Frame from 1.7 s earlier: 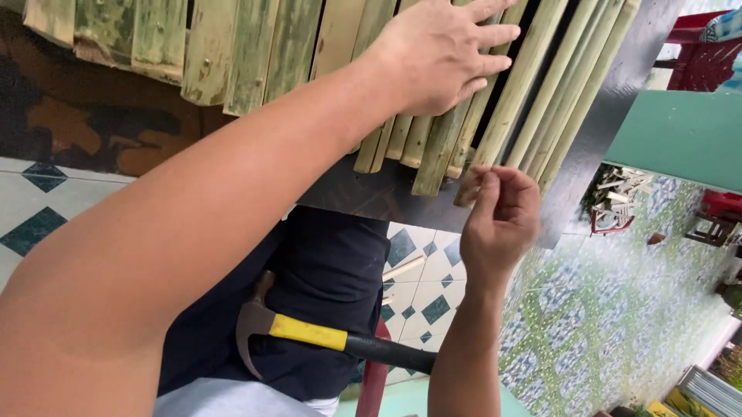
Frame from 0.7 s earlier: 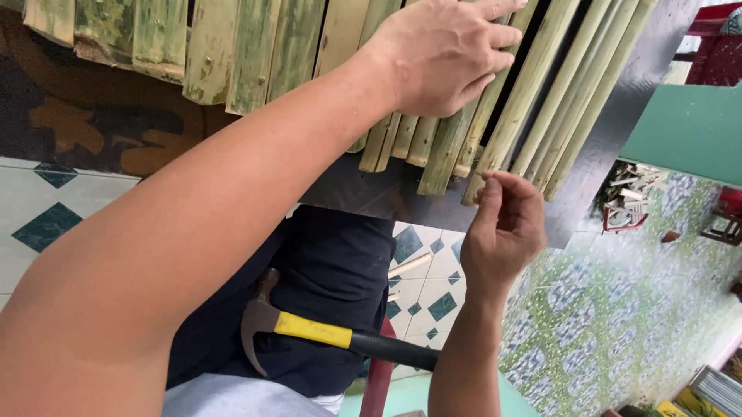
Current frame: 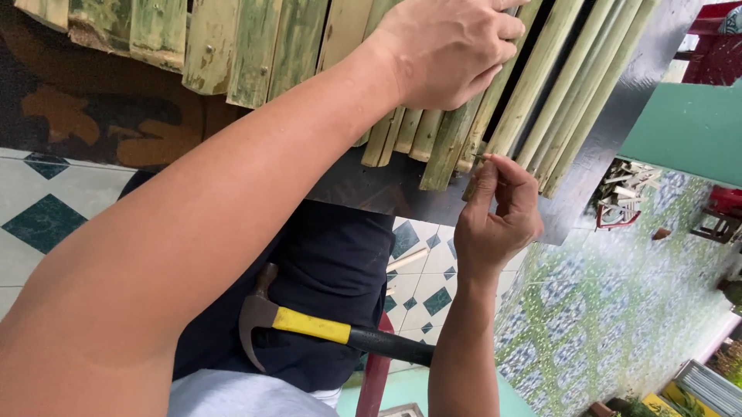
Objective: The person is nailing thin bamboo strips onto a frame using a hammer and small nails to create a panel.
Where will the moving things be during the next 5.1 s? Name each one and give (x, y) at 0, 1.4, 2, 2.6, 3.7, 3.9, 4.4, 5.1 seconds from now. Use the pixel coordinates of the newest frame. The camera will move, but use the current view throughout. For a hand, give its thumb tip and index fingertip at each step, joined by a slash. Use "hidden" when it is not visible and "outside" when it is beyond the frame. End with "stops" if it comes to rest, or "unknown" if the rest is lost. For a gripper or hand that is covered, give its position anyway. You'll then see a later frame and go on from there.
claw hammer with yellow and black handle: (332, 331) (332, 331) (332, 331) (317, 353) (520, 233) (549, 249) (512, 224) (508, 243)
left hand: (503, 66)/(480, 67) (481, 141)/(463, 159) (461, 151)/(467, 158) (459, 147)/(454, 174) (465, 150)/(463, 166) (465, 147)/(459, 166) (461, 152)/(466, 159) (466, 149)/(463, 163)
right hand: (490, 165)/(492, 160) (488, 167)/(494, 156) (458, 231)/(480, 210) (295, 350)/(311, 333) (506, 244)/(492, 245) (522, 253)/(514, 243) (499, 238)/(488, 232) (501, 253)/(490, 250)

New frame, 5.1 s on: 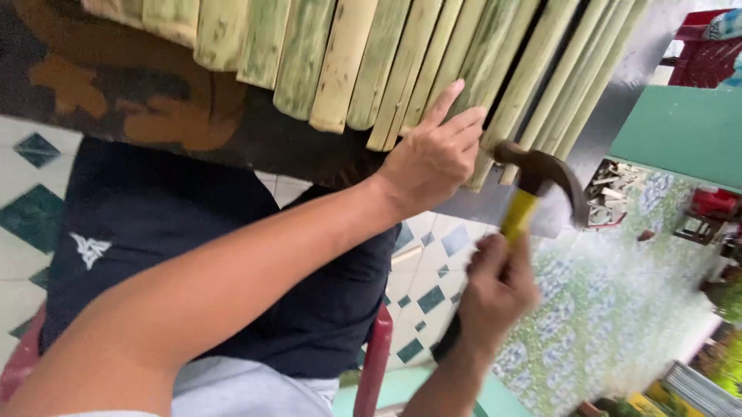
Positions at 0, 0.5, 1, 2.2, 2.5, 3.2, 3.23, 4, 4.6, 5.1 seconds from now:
claw hammer with yellow and black handle: (511, 227) (542, 264) (508, 225) (536, 238) (532, 237) (535, 249) (531, 247) (495, 228) (500, 249) (503, 237)
right hand: (504, 235)/(493, 233) (503, 260)/(493, 254) (502, 246)/(493, 241) (529, 239)/(523, 226) (530, 239)/(525, 219) (510, 248)/(517, 240) (510, 253)/(533, 238) (491, 247)/(506, 229) (494, 254)/(495, 233) (496, 241)/(498, 220)

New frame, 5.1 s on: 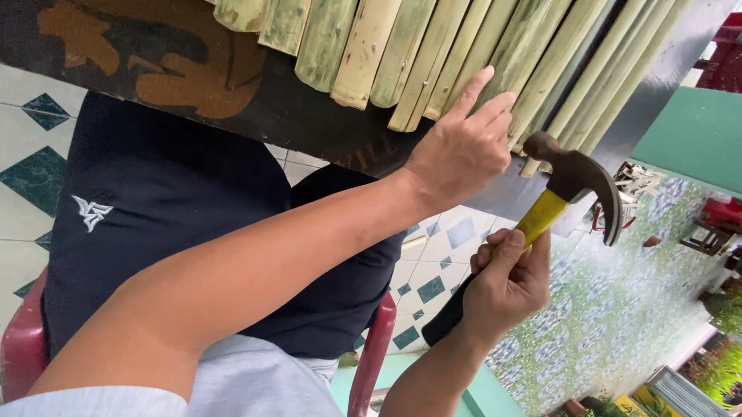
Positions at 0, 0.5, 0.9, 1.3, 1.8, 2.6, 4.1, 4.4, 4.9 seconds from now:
claw hammer with yellow and black handle: (527, 229) (528, 233) (506, 237) (519, 230) (516, 227) (519, 229) (532, 243) (532, 240) (509, 226)
left hand: (490, 126)/(483, 149) (493, 124)/(485, 142) (496, 125)/(490, 134) (494, 126)/(489, 138) (498, 126)/(502, 133) (491, 122)/(493, 129) stops
right hand: (519, 233)/(522, 212) (519, 235)/(523, 217) (495, 246)/(521, 225) (506, 238)/(533, 220) (502, 236)/(532, 217) (507, 232)/(509, 220) (515, 243)/(515, 231) (514, 245)/(530, 233) (501, 235)/(501, 229)

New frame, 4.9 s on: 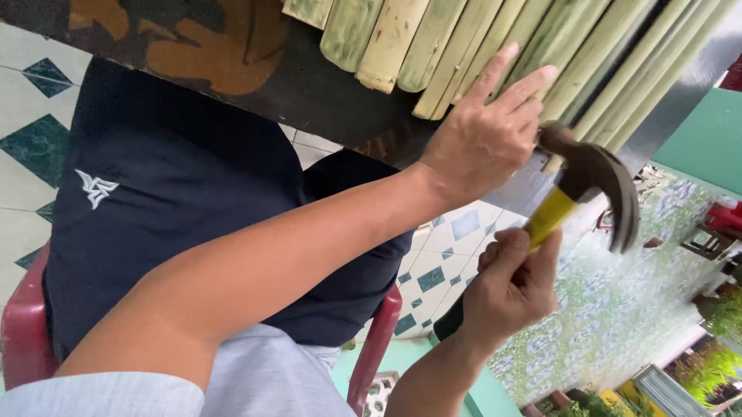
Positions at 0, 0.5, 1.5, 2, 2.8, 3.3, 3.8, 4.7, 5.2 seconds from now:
claw hammer with yellow and black handle: (537, 229) (564, 247) (551, 250) (467, 282) (570, 236) (584, 268) (505, 210) (339, 296) (336, 305)
left hand: (520, 114)/(523, 121) (516, 113)/(517, 125) (522, 109)/(521, 121) (623, 114)/(568, 133) outside/(294, 4) outside/(275, 31) outside/(268, 15) outside (265, 13)/outside
right hand: (527, 239)/(528, 232) (543, 253)/(566, 249) (536, 255)/(513, 253) (465, 292)/(482, 271) (554, 251)/(549, 238) (537, 264)/(587, 252) (497, 223)/(517, 213) (330, 306)/(337, 295) (330, 319)/(337, 304)

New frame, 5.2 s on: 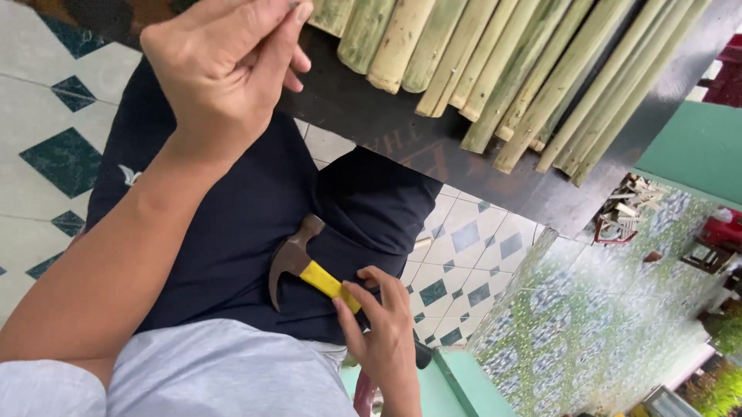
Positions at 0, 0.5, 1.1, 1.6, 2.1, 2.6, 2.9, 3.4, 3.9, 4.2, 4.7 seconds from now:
small metal nail: (294, 5) (434, 227) (459, 228) (506, 141) (511, 127) (511, 125) (510, 124) (510, 123) (515, 125) (529, 117) (529, 121)
left hand: (302, 9)/outside (410, 216)/(425, 214) (397, 217)/(407, 211) (339, 153)/(324, 167) (342, 151)/(333, 158) (340, 156)/(331, 158) (345, 162)/(330, 164) (347, 151)/(331, 161) (391, 185)/(396, 186) (457, 124)/(526, 100) (512, 102)/(502, 121)
right hand: (339, 298)/(346, 284) (422, 247)/(440, 233) (484, 219)/(478, 219) (529, 139)/(528, 138) (526, 129)/(527, 129) (526, 126)/(528, 126) (528, 125)/(529, 125) (528, 123)/(530, 122) (529, 123)/(531, 122) (532, 127)/(536, 122) (529, 139)/(536, 119)

